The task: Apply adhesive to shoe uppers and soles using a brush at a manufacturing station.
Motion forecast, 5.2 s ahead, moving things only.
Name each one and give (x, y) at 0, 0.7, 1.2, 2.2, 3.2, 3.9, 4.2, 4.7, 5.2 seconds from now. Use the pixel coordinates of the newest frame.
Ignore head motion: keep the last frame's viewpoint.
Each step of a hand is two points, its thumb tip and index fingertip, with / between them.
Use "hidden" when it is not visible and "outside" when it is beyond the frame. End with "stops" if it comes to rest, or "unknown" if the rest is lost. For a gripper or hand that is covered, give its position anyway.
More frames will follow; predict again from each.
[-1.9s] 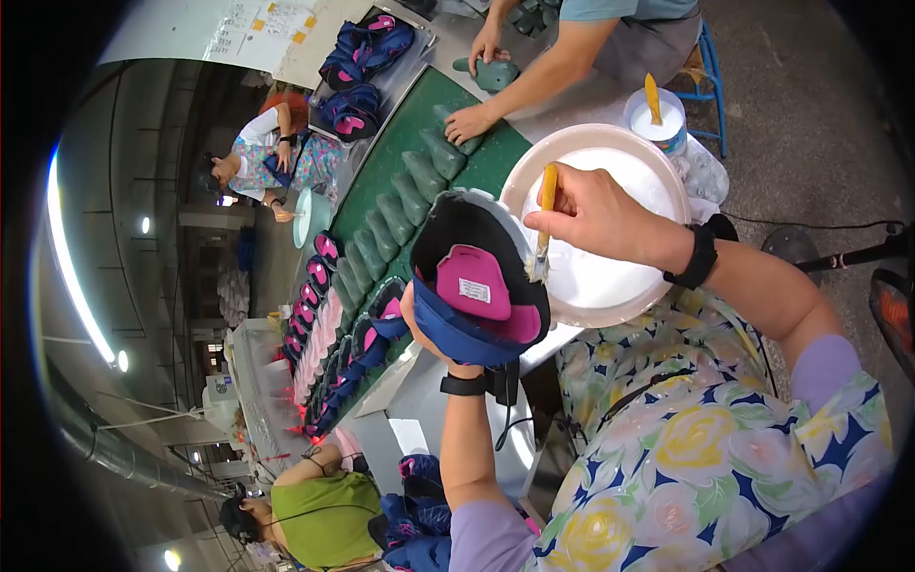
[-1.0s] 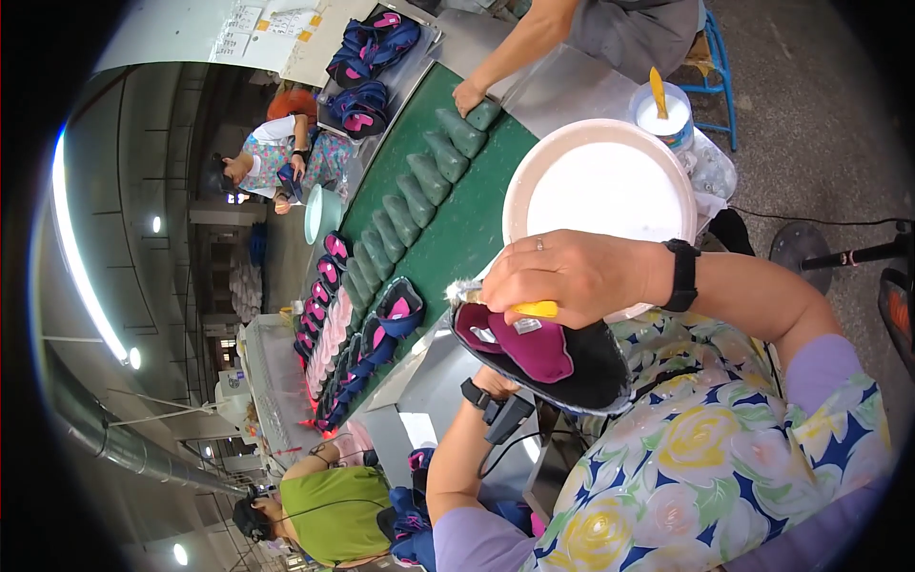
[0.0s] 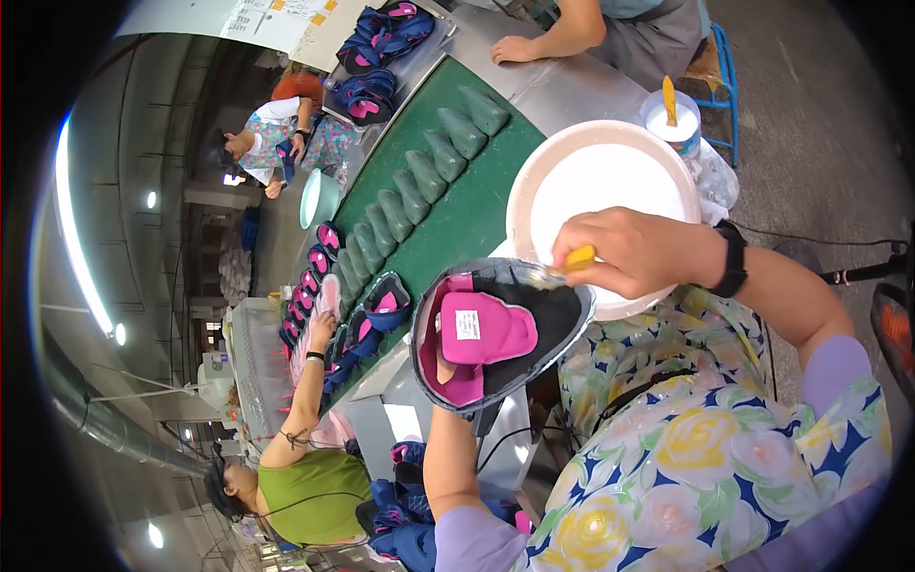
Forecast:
yellow-handled glue brush: (563, 265) (534, 331) (649, 187) (632, 218) (631, 183) (567, 247) (578, 244) (527, 180) (551, 212)
navy shoe upper with pink lining: (497, 332) (450, 303) (402, 283) (380, 300) stops
navy shoe upper with pink lining: hidden hidden (410, 466) (383, 464) (423, 399) (434, 366) stops
navy shoe upper with pink lining: hidden hidden hidden hidden (404, 453) (373, 422) (403, 368) (479, 290) (461, 260)
left hand: (462, 339)/(465, 314) (442, 322)/(436, 299) (409, 300)/(397, 293) (423, 420)/(404, 419) (463, 424)/(462, 388) (344, 422)/(333, 409) (352, 381)/(354, 359) (403, 276)/(409, 251) (430, 273)/(417, 246)
right hand: (575, 283)/(567, 264) (546, 343)/(535, 326) (664, 185)/(657, 171) (644, 205)/(634, 192) (632, 176)/(627, 161) (565, 255)/(564, 239) (585, 259)/(577, 249) (527, 192)/(529, 172) (540, 208)/(559, 199)

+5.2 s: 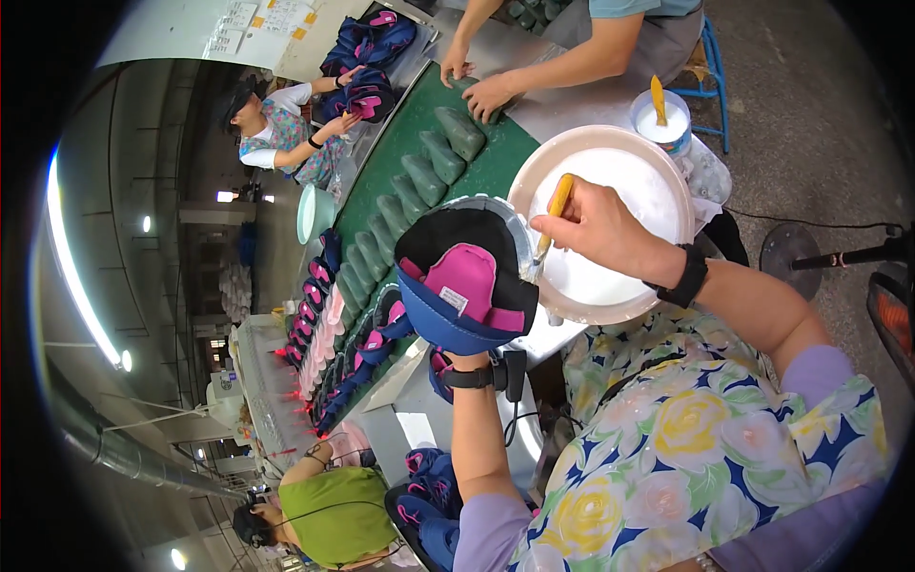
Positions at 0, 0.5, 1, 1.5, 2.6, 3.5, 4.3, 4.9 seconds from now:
yellow-handled glue brush: (549, 226) (536, 229) (566, 219) (605, 218) (593, 215) (594, 226) (628, 212) (612, 196)
navy shoe upper with pink lining: (466, 276) (453, 269) (455, 273) (466, 319) (513, 315) (491, 287) (395, 313) (386, 279)
left hand: (437, 291)/(422, 266) (433, 282)/(401, 269) (435, 289)/(390, 274) (454, 320)/(467, 300) (502, 337)/(505, 322) (478, 312)/(464, 286) (391, 333)/(390, 325) (398, 297)/(402, 289)
right hand: (538, 224)/(556, 212) (527, 238)/(546, 220) (559, 217)/(571, 206) (611, 232)/(607, 216) (591, 232)/(590, 217) (596, 243)/(595, 225) (641, 211)/(633, 199) (618, 193)/(617, 182)

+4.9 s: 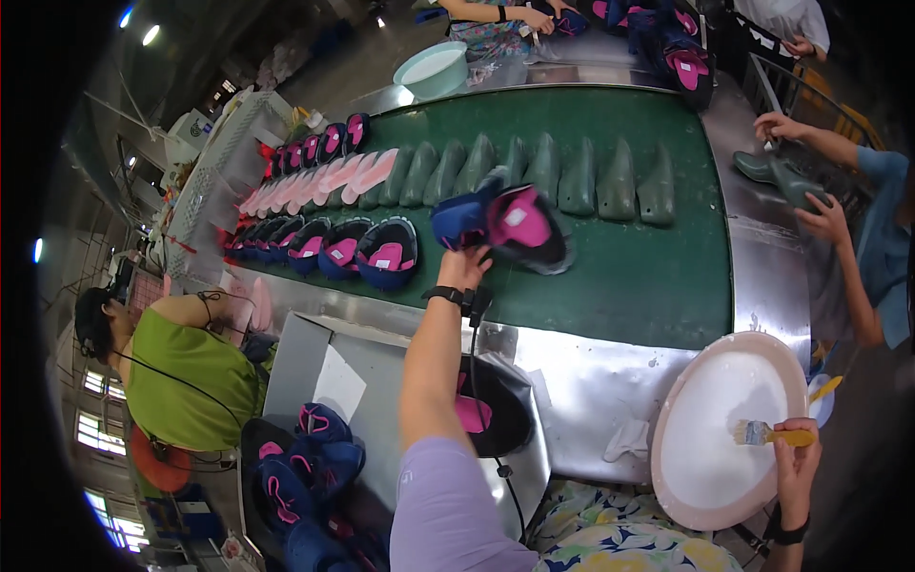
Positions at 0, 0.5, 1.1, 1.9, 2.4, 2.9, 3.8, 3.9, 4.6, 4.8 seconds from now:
yellow-handled glue brush: (772, 433) (769, 427) (769, 441) (776, 456) (763, 478) (762, 460) (804, 426) (806, 424) (753, 450) (782, 461)
navy shoe upper with pink lining: (490, 408) (490, 408) (490, 408) (490, 408) (476, 387) (531, 428) (630, 405) (633, 402) (645, 353) (619, 363)
navy shoe upper with pink lining: (465, 217) (453, 248) (446, 273) stops
navy shoe upper with pink lining: (528, 229) (528, 229) (565, 240) (535, 302) stops
left hand: (447, 240)/(456, 234) (424, 268)/(417, 251) (514, 231)/(511, 242) (451, 294)/(446, 276) (460, 415)/(435, 400) (511, 463)/(525, 440) (635, 387)/(652, 337) (637, 383)/(652, 330) (657, 364)/(654, 307) (625, 347)/(622, 307)
right hand: (779, 439)/(784, 429) (778, 433)/(784, 421) (776, 448)/(781, 437) (781, 464)/(786, 452) (769, 482)/(774, 469) (765, 463)/(770, 453) (798, 436)/(806, 425) (800, 434)/(808, 424) (760, 449)/(755, 436) (782, 467)/(792, 449)

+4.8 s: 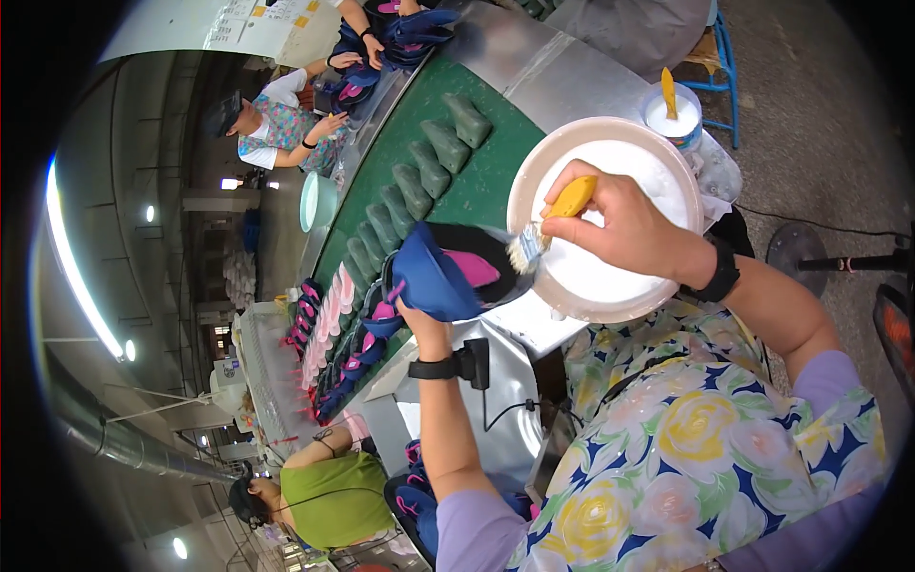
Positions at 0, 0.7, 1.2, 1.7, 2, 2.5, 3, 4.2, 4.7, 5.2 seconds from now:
yellow-handled glue brush: (550, 225) (526, 273) (511, 281) (541, 261) (557, 236) (529, 262) (527, 346) (550, 233) (549, 249) (567, 232)
navy shoe upper with pink lining: (457, 272) (528, 306) (532, 317) (518, 313) (504, 328) (512, 328) (473, 297) (395, 301) stops
stack of navy shoe uppers: (457, 546) (457, 546) (457, 546) (457, 546) (457, 546) (457, 546) (457, 546) (457, 546) (457, 546) (490, 535)
left hand: (425, 268)/(417, 250) (527, 292)/(540, 298) (529, 296)/(544, 302) (509, 301)/(525, 294) (470, 304)/(484, 293) (469, 325)/(470, 308) (457, 317)/(443, 300) (386, 515)/(369, 488) (471, 569)/(416, 560) (514, 549)/(482, 546)
right hand: (551, 228)/(558, 205) (541, 284)/(536, 272) (524, 298)/(519, 278) (546, 284)/(545, 260) (554, 256)/(553, 233) (550, 282)/(546, 263) (540, 351)/(530, 331) (551, 207)/(533, 209) (549, 218)/(531, 223) (569, 205)/(553, 205)

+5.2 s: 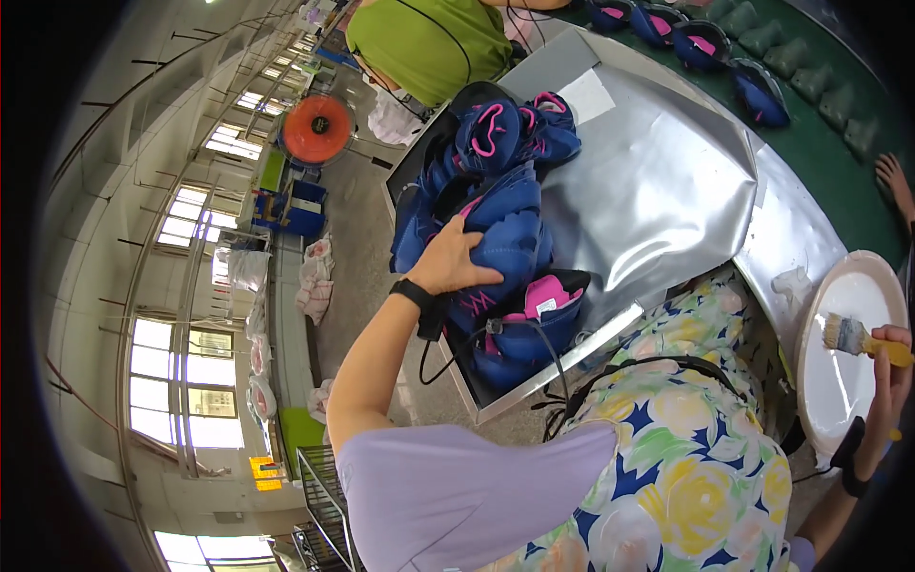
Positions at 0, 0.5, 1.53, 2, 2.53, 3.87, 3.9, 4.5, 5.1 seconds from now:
yellow-handled glue brush: (865, 342) (864, 352) (856, 430) (846, 441) (862, 386) (838, 440) (842, 433) (846, 398) (856, 406)
stack of navy shoe uppers: (497, 240) (459, 134) (832, 136) hidden hidden hidden hidden hidden hidden
navy shoe upper with pink lining: (489, 136) (489, 136) (489, 136) (489, 136) (489, 136) (489, 136) (489, 136) (564, 118) (780, 17)
left hand: (494, 280)/(476, 235) (410, 121)/(421, 114) (827, 96)/(828, 106) unknown
right hand: (882, 354)/(884, 336) (878, 362)/(881, 347) (860, 438)/(867, 433) (856, 448)/(865, 441) (878, 386)/(882, 373) (851, 446)/(857, 438) (853, 439)/(859, 432) (861, 400)/(870, 389) (865, 414)/(871, 408)

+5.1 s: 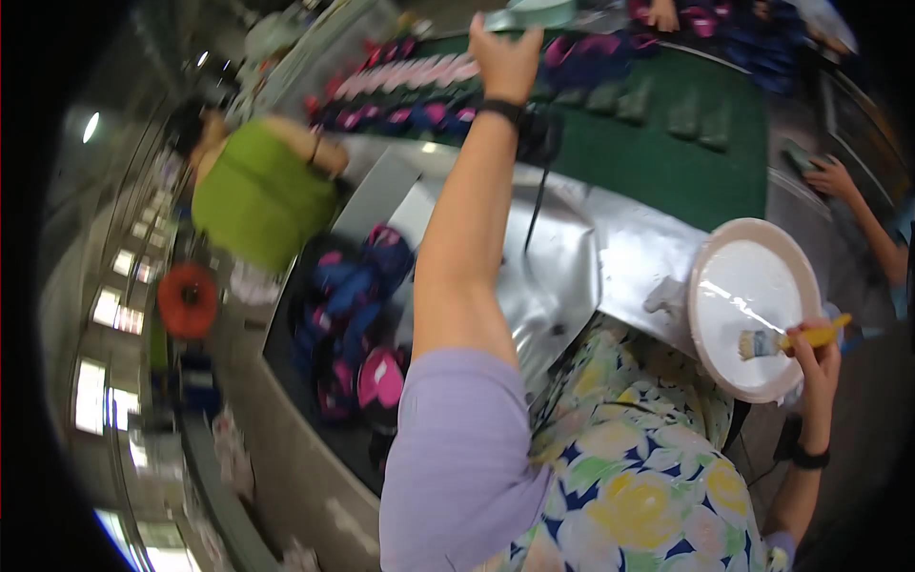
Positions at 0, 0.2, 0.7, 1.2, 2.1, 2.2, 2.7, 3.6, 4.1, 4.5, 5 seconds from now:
yellow-handled glue brush: (785, 340) (771, 349) (775, 355) (779, 353) (760, 349) (754, 350) (755, 347) (772, 322) (781, 320) (773, 328) (767, 335)
navy shoe upper with pink lining: hidden (467, 267) (503, 249) (528, 267) (636, 56) stops
navy shoe upper with pink lining: hidden hidden (359, 253) (359, 253) (345, 266) (348, 260) (531, 254) (526, 239) (539, 26) (603, 44) (603, 44)
navy shoe upper with pink lining: hidden hidden hidden hidden hidden hidden (390, 260) (390, 260) (390, 260) (366, 271) (518, 231)
left hand: (545, 48)/(490, 24) (455, 112)/(444, 99) (478, 272)/(484, 258) (531, 270)/(519, 261) (385, 298)/(368, 268) (386, 283)/(366, 252) (502, 273)/(501, 262) (508, 246)/(517, 235) (476, 43)/(444, 30) (376, 280)/(362, 261) (471, 222)/(489, 204)
right hand: (798, 339)/(801, 330) (789, 346)/(792, 339) (787, 351)/(790, 343) (790, 352)/(793, 343) (775, 343)/(778, 336) (769, 343)/(773, 333) (766, 344)/(771, 333) (785, 317)/(786, 313) (789, 318)/(791, 311) (785, 325)/(787, 320) (780, 334)/(784, 327)

